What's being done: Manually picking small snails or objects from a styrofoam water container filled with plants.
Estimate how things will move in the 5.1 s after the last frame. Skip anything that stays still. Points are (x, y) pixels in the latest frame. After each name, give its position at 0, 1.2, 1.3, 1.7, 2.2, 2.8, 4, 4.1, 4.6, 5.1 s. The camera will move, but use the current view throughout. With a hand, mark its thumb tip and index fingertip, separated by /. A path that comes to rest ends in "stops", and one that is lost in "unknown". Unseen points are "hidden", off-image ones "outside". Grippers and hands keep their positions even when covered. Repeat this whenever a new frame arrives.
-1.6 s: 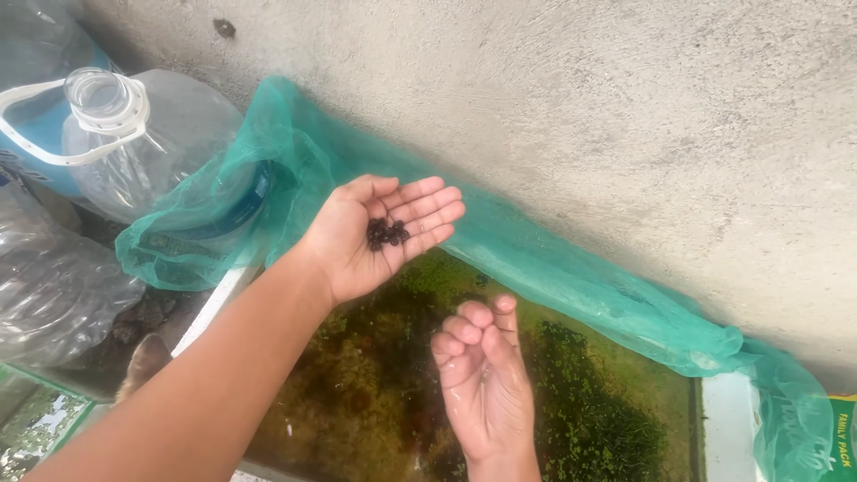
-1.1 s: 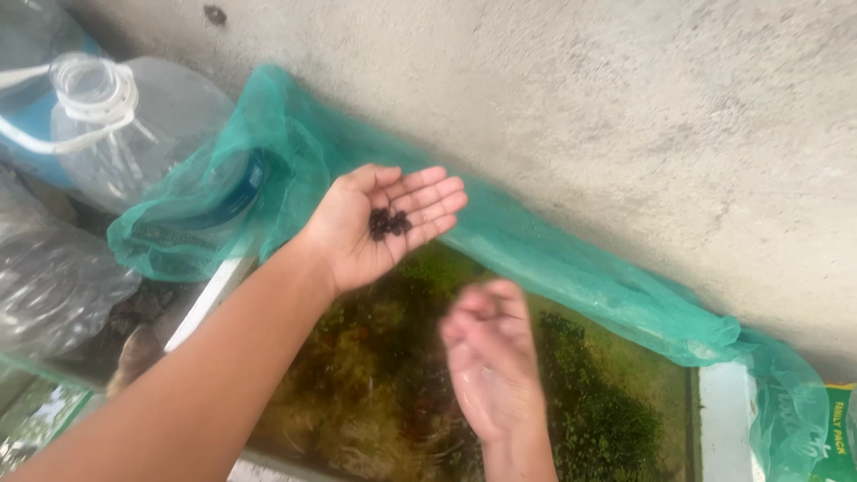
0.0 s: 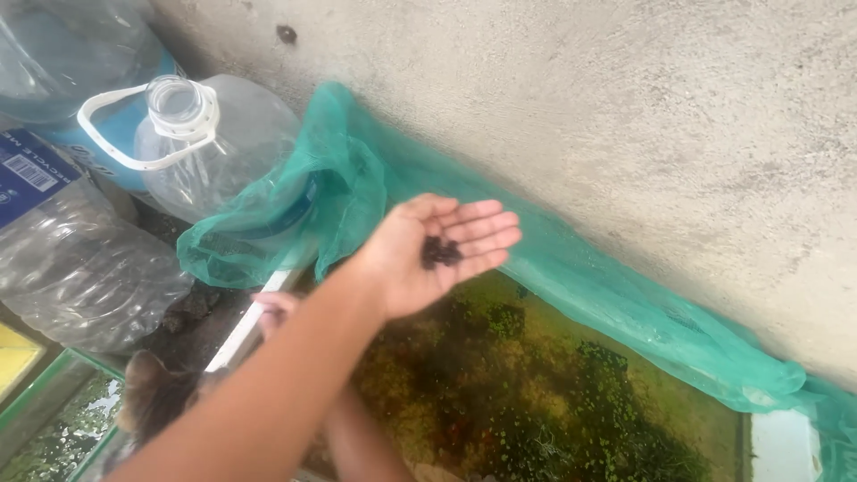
cluster of small dark snails: (441, 252) (373, 227) (372, 227) (367, 227) (362, 226) (365, 226) (439, 293) (447, 295) (422, 269) (373, 236)
left hand: (450, 199)/(500, 207) (381, 182)/(426, 184) (379, 181)/(425, 183) (372, 179)/(418, 180) (366, 176)/(415, 177) (369, 176)/(419, 178) (445, 248)/(489, 272) (456, 254)/(498, 277) (438, 227)/(476, 241) (389, 218)/(425, 194)
right hand: (265, 317)/(258, 296) (389, 432)/(382, 415) (405, 432)/(390, 422) (359, 358)/(344, 344) (326, 326)/(319, 308) (311, 288)/(303, 308) (472, 301)/(474, 289) (465, 303)/(470, 289) (489, 333)/(477, 317) (308, 353)/(299, 341)

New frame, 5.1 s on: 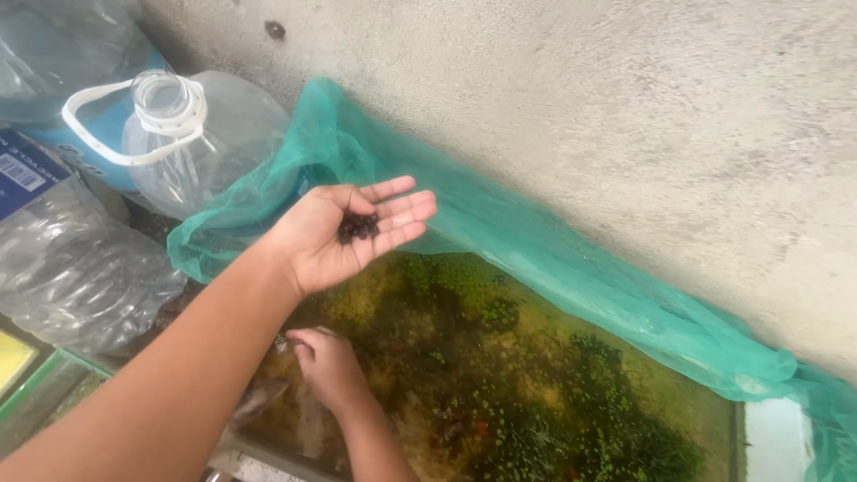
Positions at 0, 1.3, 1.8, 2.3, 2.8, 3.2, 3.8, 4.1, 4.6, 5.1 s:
cluster of small dark snails: (358, 226) (373, 233) (408, 280) (455, 276) (440, 273) (444, 281) (457, 293) (449, 289) (444, 284) (438, 280)
left hand: (373, 207)/(412, 183) (387, 204)/(428, 188) (414, 237)/(455, 247) (462, 235)/(507, 242) (461, 241)/(492, 233) (464, 268)/(498, 247) (476, 271)/(513, 267) (469, 263)/(507, 264) (461, 259)/(499, 259) (454, 254)/(492, 254)
right hand: (298, 346)/(289, 334) (290, 336)/(292, 326) (446, 311)/(452, 297) (503, 379)/(498, 358) (448, 385)/(476, 361) (483, 425)/(489, 395) (490, 443)/(487, 411) (494, 432)/(491, 401) (481, 416)/(470, 387) (480, 397)/(480, 375)

